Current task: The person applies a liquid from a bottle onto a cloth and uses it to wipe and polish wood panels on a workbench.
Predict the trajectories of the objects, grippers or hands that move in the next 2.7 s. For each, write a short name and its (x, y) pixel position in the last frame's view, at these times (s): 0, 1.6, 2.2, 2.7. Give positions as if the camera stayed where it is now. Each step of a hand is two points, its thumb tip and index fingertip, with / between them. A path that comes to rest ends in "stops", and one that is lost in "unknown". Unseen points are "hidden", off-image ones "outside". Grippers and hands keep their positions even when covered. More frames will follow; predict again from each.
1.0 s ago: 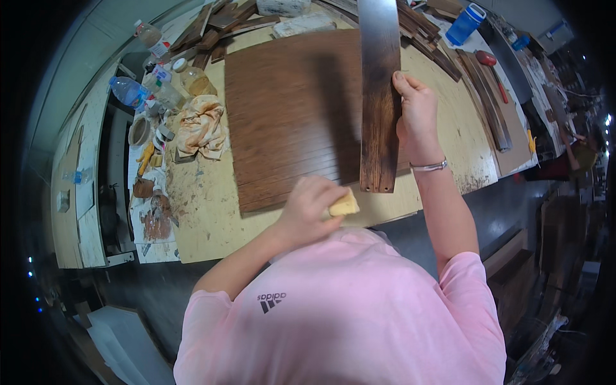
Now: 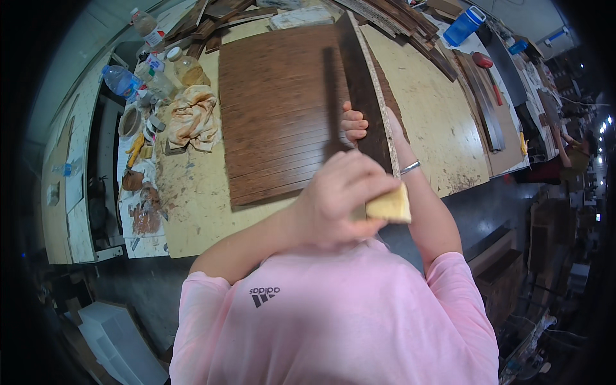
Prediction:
dark wooden plank: (366, 94) (334, 152) stops
yellow sanding sponge: (389, 206) (211, 137) (186, 180) hidden
left hand: (375, 208)/(391, 177) (217, 149)/(200, 132) (196, 184)/(181, 181) (158, 197)/(150, 198)
right hand: (361, 103)/(352, 106) (381, 173)/(392, 182) (371, 168)/(388, 178) (371, 168)/(386, 178)

